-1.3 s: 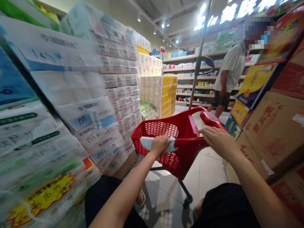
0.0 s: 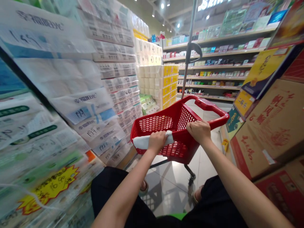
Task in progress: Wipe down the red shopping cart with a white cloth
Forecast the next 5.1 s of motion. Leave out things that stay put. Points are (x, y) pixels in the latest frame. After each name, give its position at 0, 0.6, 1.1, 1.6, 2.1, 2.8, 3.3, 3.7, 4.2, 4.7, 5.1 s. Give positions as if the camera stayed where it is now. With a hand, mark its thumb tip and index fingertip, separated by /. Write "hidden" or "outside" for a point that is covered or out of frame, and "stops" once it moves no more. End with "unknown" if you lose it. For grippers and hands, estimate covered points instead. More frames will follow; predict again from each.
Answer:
white cloth: (153, 140) (155, 142) (147, 142) (174, 138) (178, 122) (170, 140) (157, 143) (170, 140) (159, 143) (158, 143) (147, 147)
left hand: (168, 136)/(165, 135) (165, 141)/(167, 134) (153, 141)/(151, 140) (183, 134)/(184, 130) (170, 116)/(168, 112) (179, 133)/(178, 131) (164, 139)/(163, 135) (178, 135)/(177, 130) (165, 139)/(168, 133) (162, 140)/(164, 135) (151, 142)/(153, 137)
right hand: (190, 124)/(192, 130) (194, 125)/(195, 130) (193, 124)/(194, 130) (193, 125)/(195, 130) (193, 125)/(195, 130) (192, 124)/(195, 130) (193, 125)/(195, 129) (191, 124)/(193, 130) (193, 123)/(196, 128) (177, 133)/(175, 132) (176, 133)/(175, 133)

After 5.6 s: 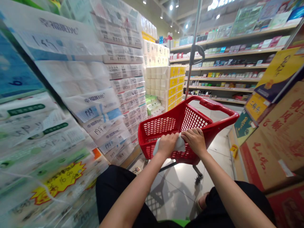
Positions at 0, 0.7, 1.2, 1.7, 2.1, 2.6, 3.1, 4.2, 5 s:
white cloth: (170, 144) (161, 146) (161, 148) (169, 145) (168, 146) (194, 136) (171, 144) (170, 147) (183, 140)
left hand: (175, 139)/(177, 135) (169, 140)/(169, 137) (168, 143)/(168, 140) (178, 141)/(178, 132) (167, 137)/(167, 138) (156, 143)/(154, 143) (164, 146)/(161, 141) (163, 145)/(161, 142) (165, 147)/(162, 139)
right hand: (183, 136)/(182, 136) (182, 135)/(182, 136) (186, 137)/(186, 137) (184, 133)/(181, 126) (172, 142)/(169, 133) (193, 133)/(191, 130) (163, 143)/(168, 142) (162, 146)/(161, 143) (179, 138)/(179, 138)

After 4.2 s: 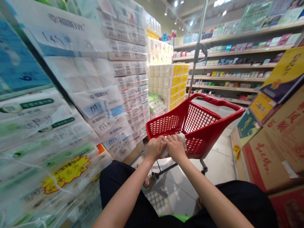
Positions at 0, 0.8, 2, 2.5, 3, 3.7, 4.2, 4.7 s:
red shopping cart: (188, 129) (188, 129) (187, 128) (185, 129) (187, 128) (186, 127) (183, 128) (178, 130)
white cloth: (173, 144) (186, 138) (166, 147) (168, 144) (160, 148) (155, 149) (178, 153) (173, 156)
left hand: (166, 142)/(164, 139) (168, 144)/(165, 136) (170, 142)/(168, 143) (182, 138)/(180, 138) (164, 146)/(164, 144) (159, 148)/(157, 147) (187, 154)/(184, 152) (180, 156)/(177, 152)
right hand: (165, 143)/(164, 140) (182, 135)/(182, 135) (188, 133)/(188, 135) (186, 134)/(186, 136) (187, 134)/(186, 136) (189, 133)/(187, 134) (190, 138)/(195, 126) (193, 140)/(192, 128)

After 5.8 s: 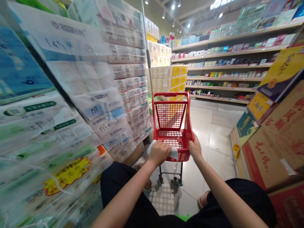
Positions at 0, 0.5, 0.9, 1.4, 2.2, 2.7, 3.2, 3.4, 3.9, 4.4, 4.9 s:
red shopping cart: (172, 129) (174, 130) (173, 130) (174, 129) (173, 129) (175, 129) (178, 128) (179, 127) (179, 126) (182, 127) (178, 128)
white cloth: (163, 150) (178, 154) (166, 153) (175, 154) (165, 153) (175, 154) (176, 153) (175, 146) (179, 145) (190, 148) (192, 146)
left hand: (171, 148)/(169, 150) (188, 153)/(187, 151) (170, 152)/(168, 151) (191, 151)/(187, 151) (169, 150)/(168, 151) (177, 154)/(179, 150) (180, 155)/(181, 144) (172, 148)/(176, 136) (176, 140)/(182, 134) (175, 138)/(182, 132) (172, 138)/(182, 129)
right hand: (189, 140)/(190, 131) (192, 140)/(192, 131) (192, 141)/(193, 131) (192, 140)/(192, 132) (192, 139)/(195, 129) (199, 138)/(199, 128) (175, 149)/(177, 139) (179, 146)/(179, 141) (180, 143)/(184, 144) (190, 146)/(193, 146) (192, 142)/(196, 143)

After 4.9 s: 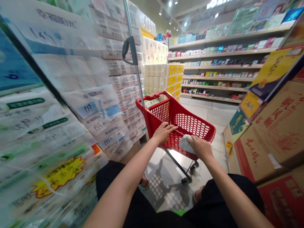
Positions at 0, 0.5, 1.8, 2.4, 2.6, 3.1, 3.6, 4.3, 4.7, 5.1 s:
white cloth: (188, 144) (183, 143) (186, 143) (166, 132) (180, 141) (149, 119) (176, 137) (155, 121) (159, 120) (164, 126)
left hand: (169, 136)/(178, 127) (172, 140)/(179, 132) (176, 136)/(181, 134) (179, 131)/(176, 130) (191, 142)/(191, 137) (154, 121)/(158, 117) (183, 140)/(186, 134) (155, 125)/(160, 117) (156, 134)/(158, 123) (160, 133)/(163, 126)
right hand: (188, 140)/(192, 141) (188, 141)/(189, 138) (202, 141)/(199, 137) (197, 140)/(198, 145) (196, 140)/(197, 144) (198, 140)/(200, 144) (196, 140)/(198, 144) (197, 140)/(200, 145) (197, 140)/(200, 146) (195, 141)/(197, 146)

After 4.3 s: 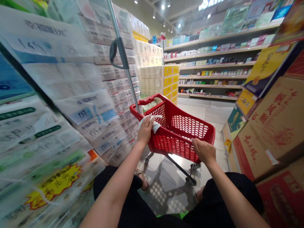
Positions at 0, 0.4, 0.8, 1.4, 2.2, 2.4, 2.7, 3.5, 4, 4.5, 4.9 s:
white cloth: (150, 124) (154, 122) (159, 127) (190, 140) (181, 149) (182, 145) (180, 145) (144, 123) (177, 144) (150, 126) (158, 133)
left hand: (150, 128)/(155, 119) (152, 136)/(153, 125) (156, 135)/(159, 128) (186, 152)/(191, 147) (163, 125)/(166, 124) (166, 127)/(170, 124) (197, 147)/(197, 143) (156, 125)/(155, 122) (198, 149)/(194, 143) (157, 128)/(159, 123) (161, 137)/(167, 128)
right hand: (193, 140)/(196, 145) (192, 141)/(196, 146) (190, 141)/(193, 146) (192, 142)/(196, 148) (201, 150)/(206, 154) (201, 148)/(203, 142) (202, 139)/(200, 135) (195, 143)/(198, 149) (196, 142)/(196, 142) (194, 143)/(195, 143) (192, 144)/(192, 144)

